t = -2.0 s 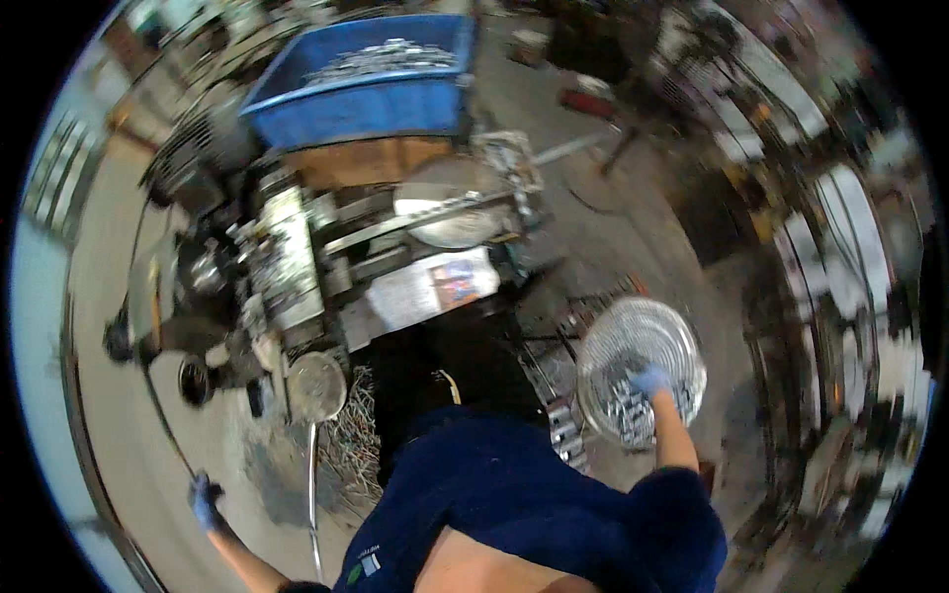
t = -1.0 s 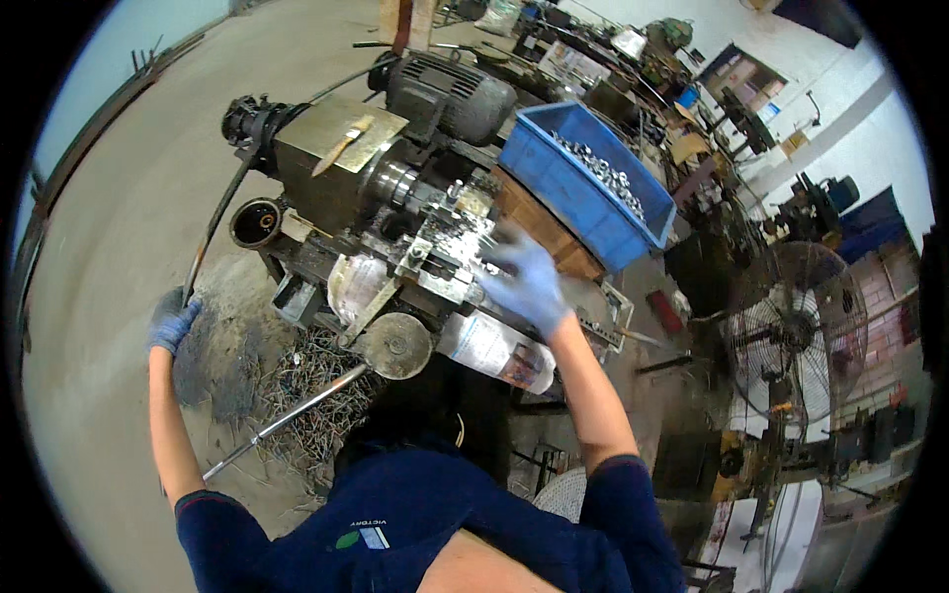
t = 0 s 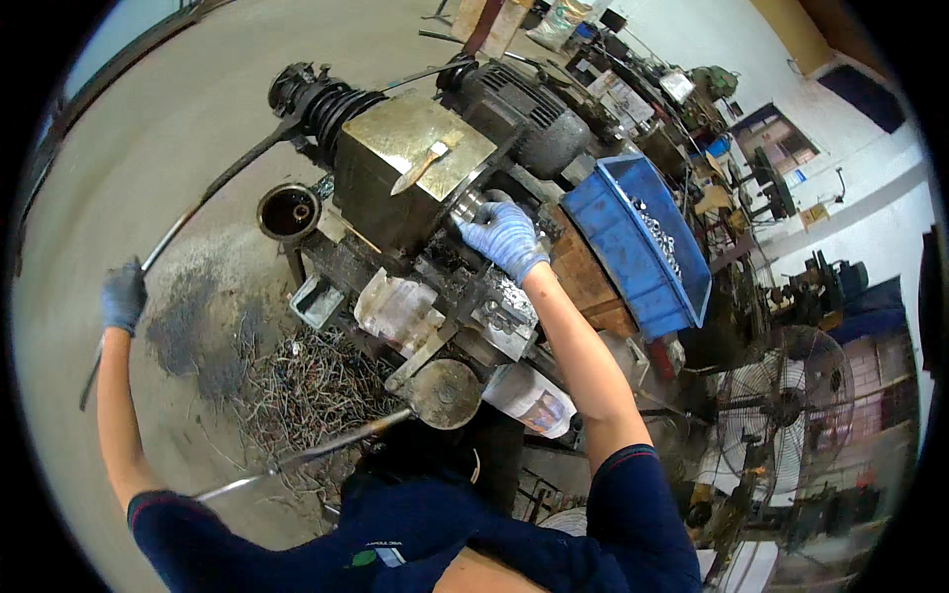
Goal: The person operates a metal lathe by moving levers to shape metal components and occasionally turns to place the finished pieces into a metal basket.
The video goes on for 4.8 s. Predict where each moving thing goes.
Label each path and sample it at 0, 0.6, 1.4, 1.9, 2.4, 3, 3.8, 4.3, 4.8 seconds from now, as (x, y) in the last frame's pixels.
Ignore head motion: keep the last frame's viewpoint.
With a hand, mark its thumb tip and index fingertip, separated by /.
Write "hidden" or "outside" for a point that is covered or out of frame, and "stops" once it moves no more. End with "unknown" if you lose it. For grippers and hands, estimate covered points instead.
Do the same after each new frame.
chrome cross-slide lever with small disc: (341, 440) (341, 440) (341, 440) (337, 421) (335, 423) (354, 431) (344, 426) (352, 438) (352, 438)
steel carriage feed lever with large disc: (651, 393) (651, 393) (642, 405) (611, 456) (630, 432) (639, 413) (614, 440) (656, 403) (656, 403)
left hand: (137, 281)/(137, 272) (267, 277)/(261, 270) (309, 401)/(306, 379) (321, 423)/(323, 412) (312, 425)/(313, 415) (344, 436)/(338, 410) (319, 435)/(315, 422) (309, 344)/(305, 331) (309, 296)/(298, 293)
right hand: (456, 221)/(470, 210) (590, 326)/(597, 322) (641, 415)/(657, 408) (606, 467)/(611, 476) (637, 435)/(643, 440) (635, 418)/(649, 418) (612, 448)/(621, 453) (613, 416)/(636, 412) (581, 464)/(586, 467)

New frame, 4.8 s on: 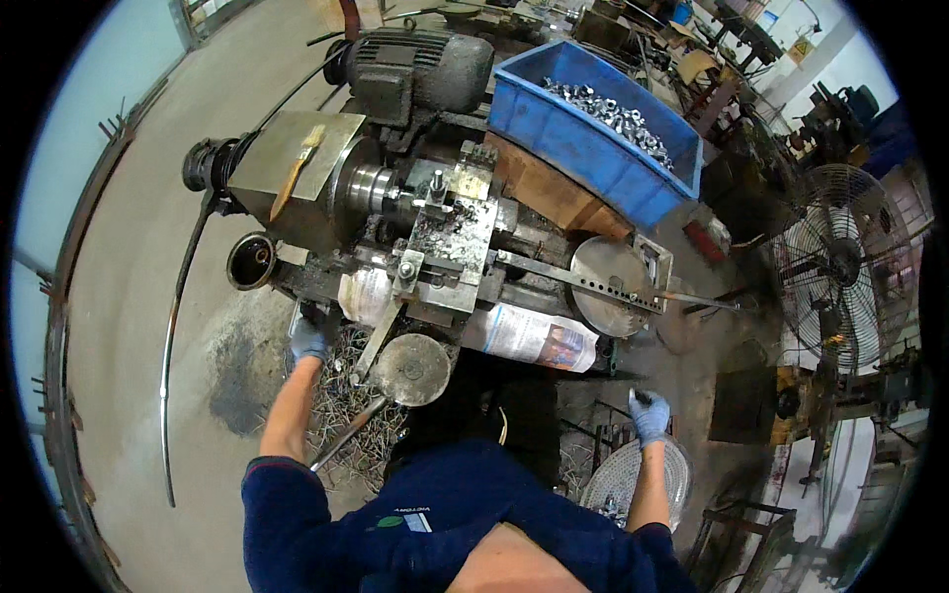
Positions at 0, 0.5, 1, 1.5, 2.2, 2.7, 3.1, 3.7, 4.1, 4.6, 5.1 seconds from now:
long curved metal clamping lever: (175, 308) (175, 308) (203, 328) (197, 345) (197, 345) (197, 345) (197, 345) (200, 285) (196, 273) stops
small metal hex nut: (405, 199) (405, 199) (402, 231) (399, 276) (469, 357) (480, 349) (514, 317) (586, 436) (607, 473) hidden hidden
left hand: (314, 320)/(305, 322) (233, 302)/(227, 296) (217, 373)/(205, 379) (296, 329)/(295, 324) (447, 362)/(478, 346) (461, 350)/(492, 342) (429, 350)/(446, 358) (193, 330)/(188, 314) (176, 308)/(178, 307) (179, 317)/(170, 304) (169, 323)/(165, 312)
right hand: (629, 391)/(639, 391) (446, 233)/(463, 203) (378, 230)/(395, 205) (400, 316)/(421, 290) (473, 408)/(471, 387) (484, 394)/(482, 377) (511, 350)/(510, 332) (570, 322)/(584, 299) (600, 464)/(605, 468) (642, 520)/(653, 529) (647, 517)/(653, 524)

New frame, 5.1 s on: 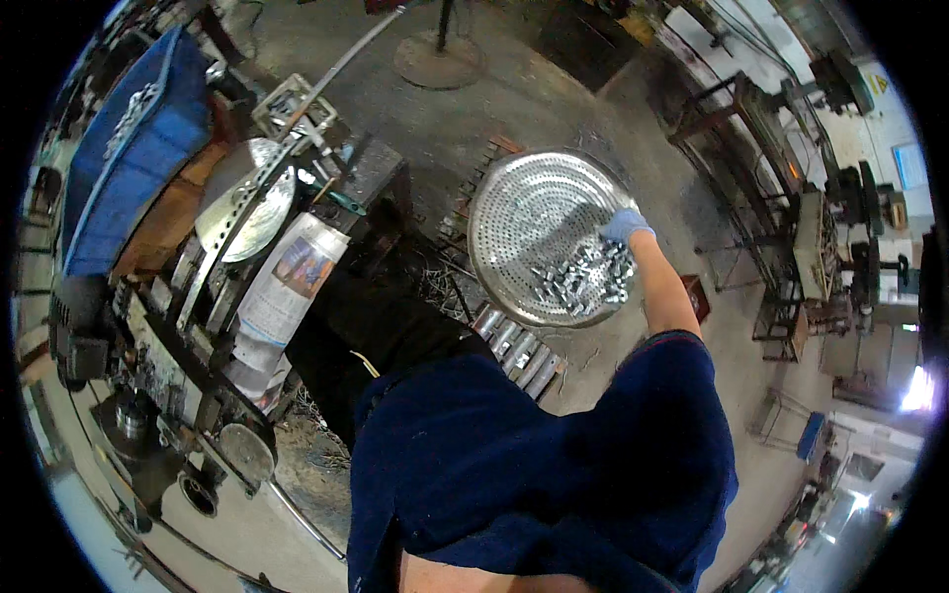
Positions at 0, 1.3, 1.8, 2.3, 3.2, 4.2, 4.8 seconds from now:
long curved metal clamping lever: (200, 551) (231, 550) (239, 565) stops
steel carriage feed lever with large disc: (344, 58) (344, 58) (344, 58) (344, 58) (381, 88) (364, 89) (319, 82)
left hand: (240, 576)/(236, 573) (277, 560)/(277, 560) (275, 589)/(270, 588) (244, 506)/(244, 506) (309, 511)/(302, 502) (333, 492)/(321, 485) (245, 469)/(241, 473)
right hand: (601, 232)/(619, 227) (157, 419)/(143, 388) (144, 421)/(130, 394) (157, 371)/(153, 346) (403, 87)/(414, 68) (382, 75)/(398, 53) (399, 188)/(410, 164)

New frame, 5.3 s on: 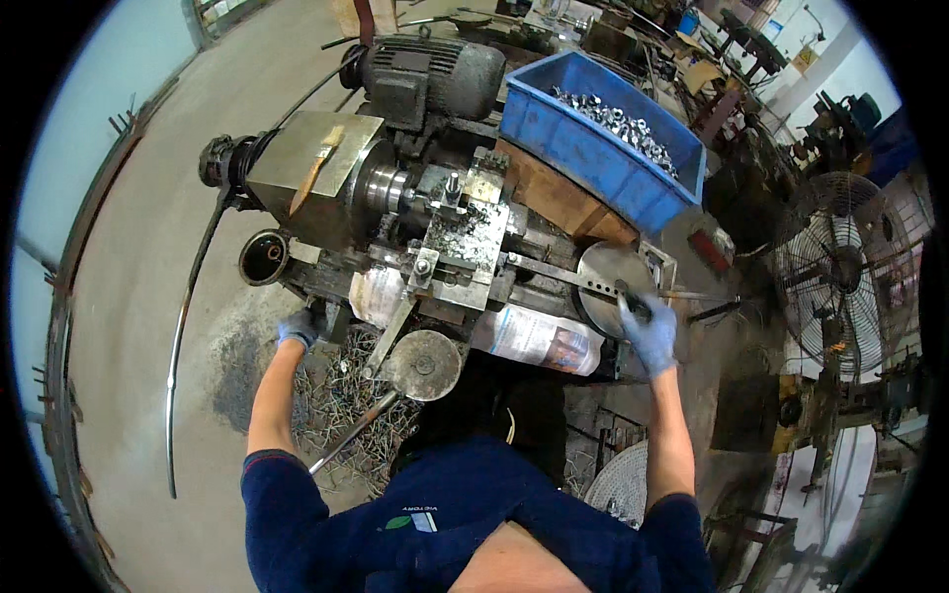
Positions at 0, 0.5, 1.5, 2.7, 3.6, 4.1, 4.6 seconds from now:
long curved metal clamping lever: (187, 299) (202, 287) (202, 285) (213, 293) (225, 306) (194, 293) (197, 295)
left hand: (325, 314)/(316, 315) (203, 329)/(191, 330) (210, 321)/(208, 323) (221, 319)/(218, 324) (225, 401)/(217, 397) (172, 347)/(170, 335) (245, 311)/(237, 305)
right hand: (625, 309)/(635, 298) (405, 230)/(417, 204) (721, 282)/(735, 270) (681, 493)/(669, 498) (396, 212)/(417, 195) (393, 193)/(410, 175) (499, 238)/(515, 225)

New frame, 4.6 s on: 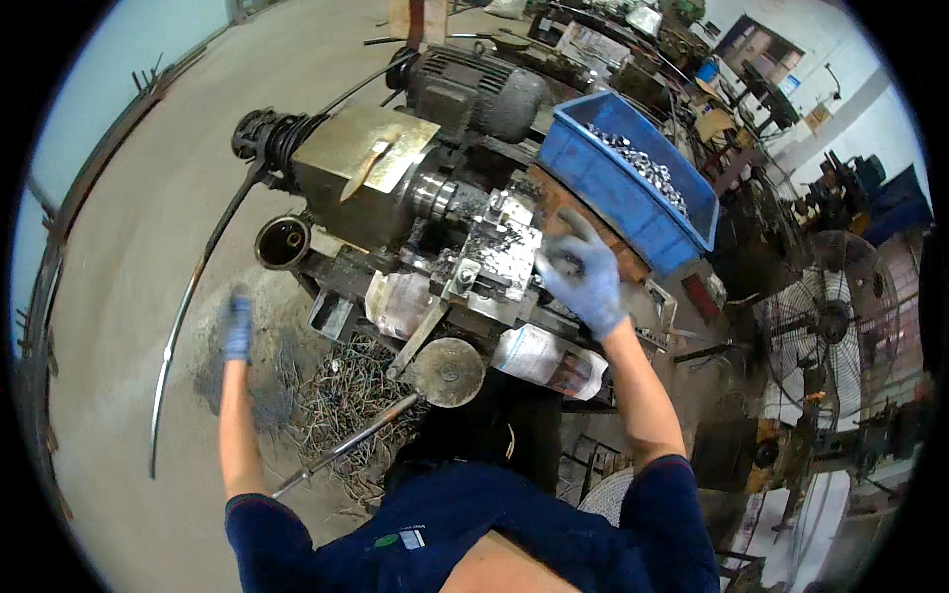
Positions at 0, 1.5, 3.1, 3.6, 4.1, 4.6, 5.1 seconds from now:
long curved metal clamping lever: (194, 276) (194, 276) (194, 276) (186, 281) (221, 283) (215, 249) (210, 212)
chrome cross-slide lever with small disc: (363, 434) (371, 416) (365, 433) stops
steel carriage feed lever with large disc: (682, 334) (657, 411) (693, 330) stops
small metal hex nut: (457, 209) (457, 209) (457, 209) (470, 195) (484, 180) hidden hidden
left hand: (246, 300)/(237, 292) (364, 423)/(364, 411) (327, 317)/(315, 315) (204, 318)/(191, 314) (225, 330)/(219, 331) (213, 303)/(212, 305) (221, 276)/(216, 278)
right hand: (538, 260)/(551, 250) (656, 422)/(661, 433) (651, 359)/(657, 354) (435, 240)/(451, 214) (479, 216)/(508, 204) (679, 320)/(694, 308) (606, 549)/(607, 557)

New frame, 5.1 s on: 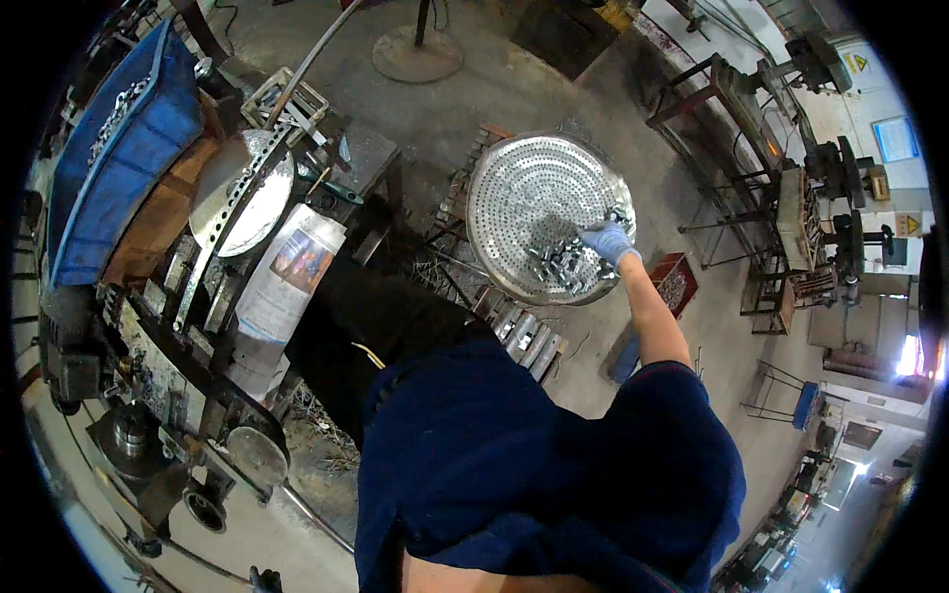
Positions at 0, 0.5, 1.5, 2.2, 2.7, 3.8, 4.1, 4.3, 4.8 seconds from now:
long curved metal clamping lever: (208, 565) (239, 578) outside (251, 584) outside outside stops
steel carriage feed lever with large disc: (314, 50) (314, 50) (314, 50) (314, 50) hidden (302, 80) (320, 75) (357, 76) (389, 135)
small metal hex nut: hidden hidden (190, 405) hidden hidden (139, 397) stops
left hand: (247, 559)/(252, 560) (261, 574)/(261, 579) (181, 479)/(195, 465) (308, 578)/(313, 580) outside (266, 498)/(261, 496) (304, 517)/(299, 507) (342, 497)/(331, 489) (339, 495)/(329, 484)
right hand: (579, 236)/(592, 233) (569, 212)/(584, 206) (212, 487)/(194, 462) (158, 416)/(141, 393) (155, 421)/(143, 389) (329, 93)/(311, 59) (335, 76)/(330, 53) (369, 81)/(375, 63) (402, 142)/(424, 129)

